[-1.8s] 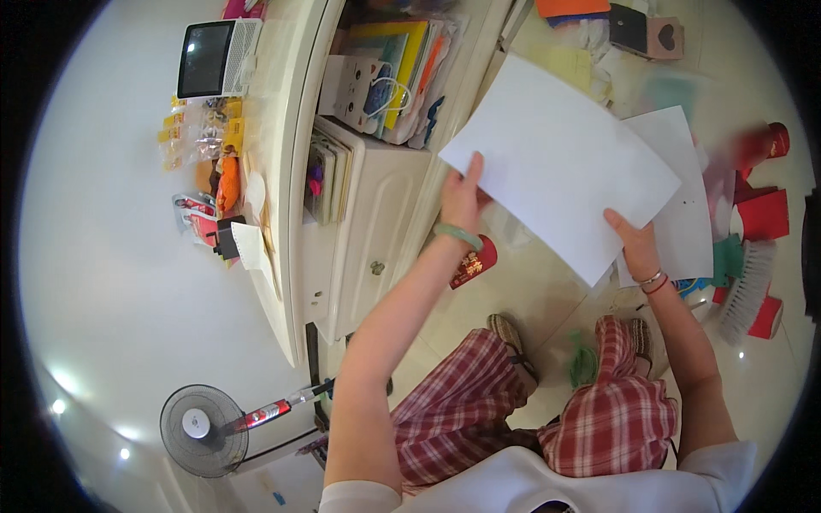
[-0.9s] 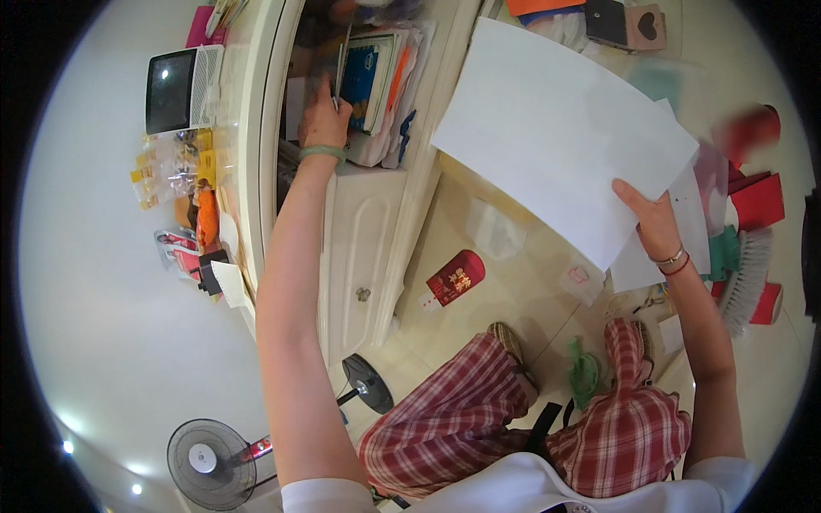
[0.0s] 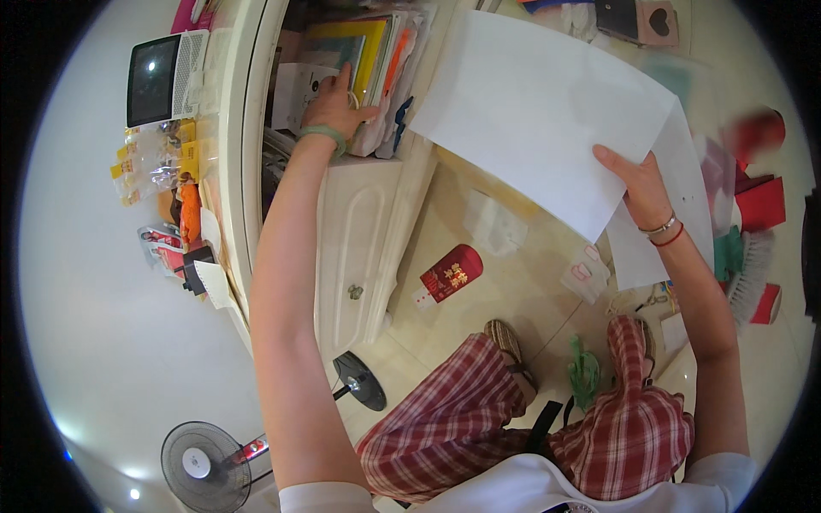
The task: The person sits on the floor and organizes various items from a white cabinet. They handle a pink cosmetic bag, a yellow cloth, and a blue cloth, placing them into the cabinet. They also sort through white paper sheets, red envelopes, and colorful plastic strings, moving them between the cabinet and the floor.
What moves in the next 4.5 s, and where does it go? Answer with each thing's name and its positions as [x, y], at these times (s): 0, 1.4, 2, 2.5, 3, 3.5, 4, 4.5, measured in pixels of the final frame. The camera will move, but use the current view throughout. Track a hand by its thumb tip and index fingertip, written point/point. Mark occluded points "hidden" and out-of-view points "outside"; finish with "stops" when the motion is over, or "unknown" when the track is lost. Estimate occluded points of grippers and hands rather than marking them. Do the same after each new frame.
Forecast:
large blank white paper sheet: [545, 118] [545, 129] [457, 97] [378, 85] [400, 83] [397, 66] [358, 90] [365, 94]
stack of books and folders with yellow cover: [349, 58] [345, 56] [343, 46] [345, 52] [363, 46] [348, 41] [324, 45] [337, 52]
left hand: [372, 105]/[345, 64] [371, 106]/[345, 52] [341, 96]/[315, 44] [345, 95]/[323, 43] [368, 96]/[343, 43] [377, 91]/[344, 37] [327, 85]/[304, 48] [331, 86]/[309, 48]
right hand: [602, 148]/[597, 133] [600, 155]/[596, 144] [504, 110]/[500, 106] [388, 78]/[391, 76] [395, 90]/[393, 88] [391, 85]/[389, 80] [361, 84]/[367, 84] [371, 48]/[352, 53]

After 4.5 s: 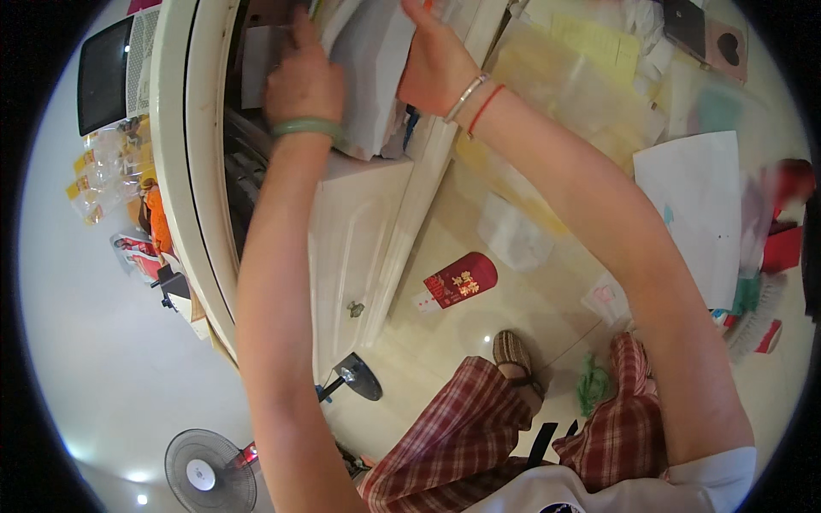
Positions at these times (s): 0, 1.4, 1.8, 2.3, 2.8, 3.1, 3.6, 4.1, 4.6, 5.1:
large blank white paper sheet: [369, 77] [371, 58] hidden hidden hidden hidden hidden hidden hidden hidden
stack of books and folders with yellow cover: [327, 19] [346, 8] [366, 30] [353, 91] stops
translucent plastic pouch with yellow contents: [558, 115] [558, 115] [558, 115] [575, 163] [553, 300] [560, 337] [537, 219] [555, 235] stops
red envelope with gold characters: [460, 280] [460, 280] [460, 280] [460, 280] [460, 280] [460, 280] [473, 267] [519, 342] [576, 332] [588, 340]
left hand: [321, 64]/[290, 14] [339, 64]/[318, 4] [388, 69]/[341, 24] [478, 207]/[477, 149] [519, 360]/[534, 358] [531, 395]/[547, 403] [467, 286]/[444, 262] [484, 350]/[480, 356] [549, 368]/[561, 301] [583, 368]/[583, 348]
right hand: [382, 14]/[351, 21] [354, 88]/[348, 69] [398, 122]/[392, 92] [568, 215]/[563, 188] [595, 362]/[597, 352] [627, 351]/[622, 344] [611, 186]/[608, 159] [572, 355]/[561, 359] [613, 339]/[614, 324] [599, 354]/[604, 329]

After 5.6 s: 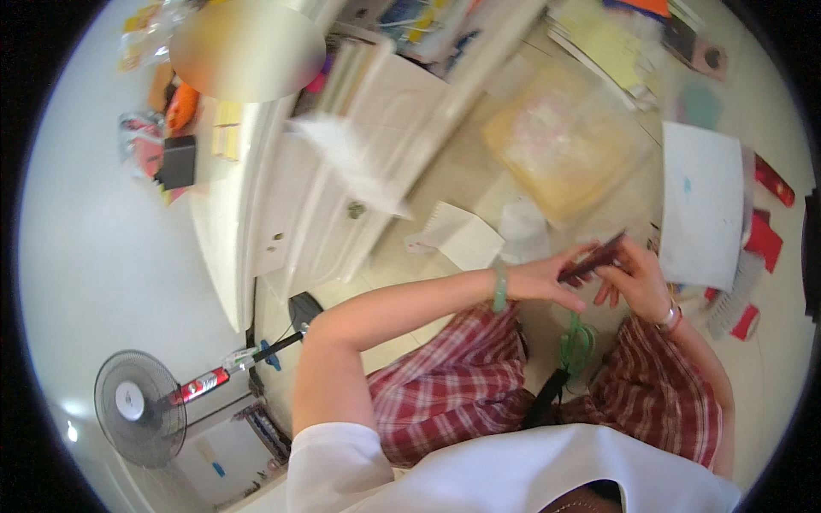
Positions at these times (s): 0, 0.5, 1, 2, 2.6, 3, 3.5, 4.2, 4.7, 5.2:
red envelope with gold characters: [591, 259] [578, 257] [543, 286] [644, 277] stops
small white creased notepaper: [462, 236] [462, 236] [462, 236] [473, 239] [468, 239] [468, 239] [468, 239] [453, 234] [267, 232] [202, 201]
red-bordered label sheets: hidden hidden hidden hidden [570, 113] [584, 123] [541, 124] [515, 165] [484, 155] [439, 156]
left hand: [580, 305]/[596, 245] [568, 294]/[596, 209] [564, 311]/[583, 212] [480, 234]/[475, 223] [519, 114]/[516, 100] [516, 99]/[512, 80] [518, 131]/[527, 132] [437, 231]/[425, 224] [266, 230]/[230, 215] [186, 178]/[169, 167]
right hand: [601, 273]/[601, 265] [591, 290]/[590, 271] [628, 296]/[635, 294] [546, 225]/[552, 219] [577, 106]/[577, 105] [594, 115]/[589, 114] [575, 119]/[562, 118] [521, 167]/[518, 156] [494, 152]/[480, 141] [454, 146]/[440, 130]

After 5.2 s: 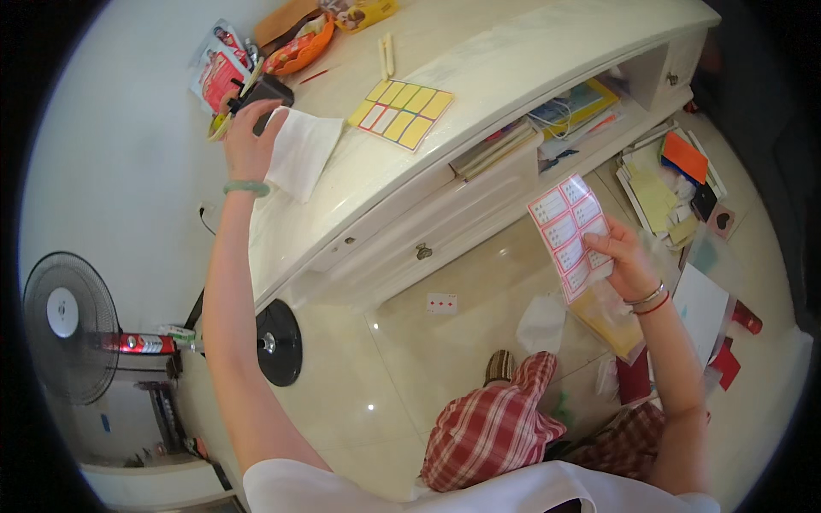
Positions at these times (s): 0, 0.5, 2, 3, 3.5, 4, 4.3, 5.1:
red-bordered label sheets: [572, 237] [740, 260] [608, 355] [637, 367] [630, 362] [639, 354] [674, 343] [676, 338]
yellow label sheet: [400, 112] [371, 85] [614, 318] [669, 347] [663, 339] [661, 318] [679, 310] [676, 312]
white paper sheet with blue mark: [699, 310] [699, 310] [699, 310] [640, 324] [624, 351] stops
green cloth piece: hidden hidden hidden [640, 362] [634, 382] stops
left hand: [287, 118]/[270, 94] [312, 91]/[313, 89] [620, 339]/[620, 342] [642, 360]/[640, 359] [640, 358]/[636, 356] [654, 342]/[648, 343] [672, 332]/[678, 342] [688, 347]/[686, 345]
right hand: [591, 236]/[578, 218] [762, 246]/[751, 224] [622, 365]/[618, 354] [605, 392]/[606, 376] [657, 407]/[658, 400] [693, 373]/[701, 369] [664, 385]/[673, 368] [671, 363]/[677, 348]

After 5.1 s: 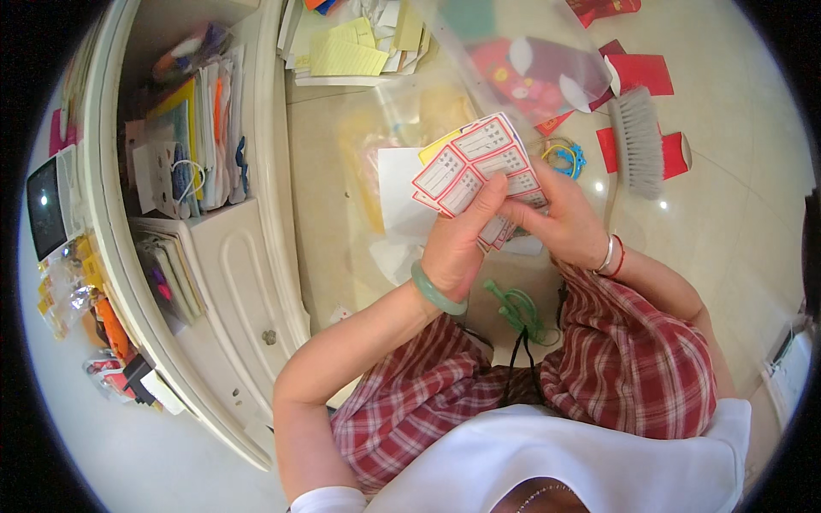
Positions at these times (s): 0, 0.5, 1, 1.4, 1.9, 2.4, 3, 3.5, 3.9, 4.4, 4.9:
red-bordered label sheets: [477, 173] [472, 161] [473, 162] [314, 152] [102, 318] [94, 305] [102, 285] [107, 217] [113, 259] [118, 275] [93, 288]
yellow label sheet: [440, 146] [408, 134] [421, 135] [255, 168] [103, 332] [83, 307] [94, 296] [125, 248] [114, 279] [108, 283] [76, 283]
pair of cream pens: hidden hidden hidden hidden [107, 333] [107, 333] [107, 333] [102, 289] [117, 307] [99, 291] [66, 327]
left hand: [497, 176]/[508, 158] [444, 140]/[445, 125] [450, 146]/[454, 127] [283, 174]/[253, 168] [113, 328]/[104, 326] [95, 322]/[92, 307] [110, 316]/[108, 300] [117, 289]/[109, 291] [130, 314]/[136, 319] [112, 295]/[119, 296] [78, 327]/[74, 320]
right hand: [509, 203]/[505, 169] [515, 131]/[490, 105] [501, 130]/[480, 123] [362, 123]/[353, 88] [100, 307]/[83, 289] [88, 302]/[83, 271] [105, 268]/[101, 248] [97, 203]/[101, 190] [100, 239]/[98, 225] [104, 256]/[89, 244] [82, 257]/[80, 244]

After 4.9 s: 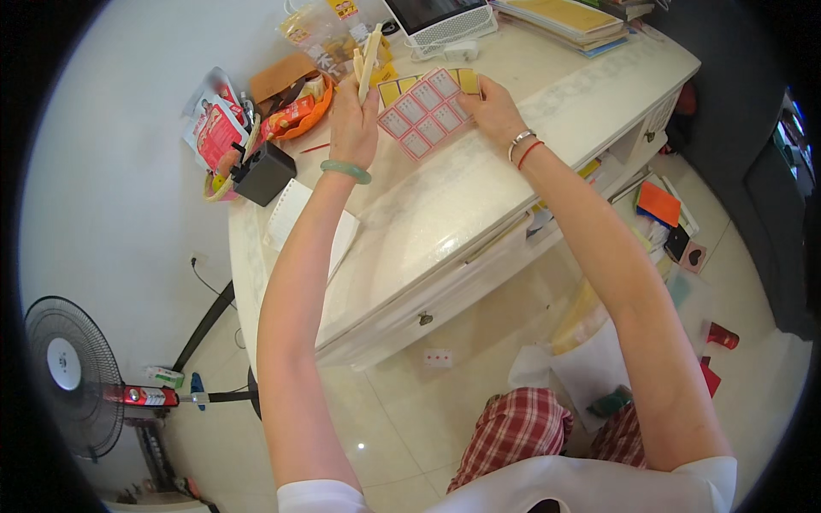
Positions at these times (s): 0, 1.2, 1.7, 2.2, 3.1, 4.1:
red-bordered label sheets: [425, 113] [428, 136] [425, 129] [438, 113] [577, 74] [573, 13]
pair of cream pens: [367, 67] [361, 100] [353, 105] [352, 97] [520, 53] [501, 59]
left hand: [374, 90]/[366, 77] [379, 106]/[371, 98] [372, 113]/[367, 104] [366, 106]/[370, 109] [532, 59]/[536, 61] [520, 67]/[526, 72]
right hand: [457, 95]/[454, 86] [441, 125]/[440, 110] [432, 135]/[432, 123] [455, 104]/[459, 89] [587, 74]/[590, 71] [595, 14]/outside

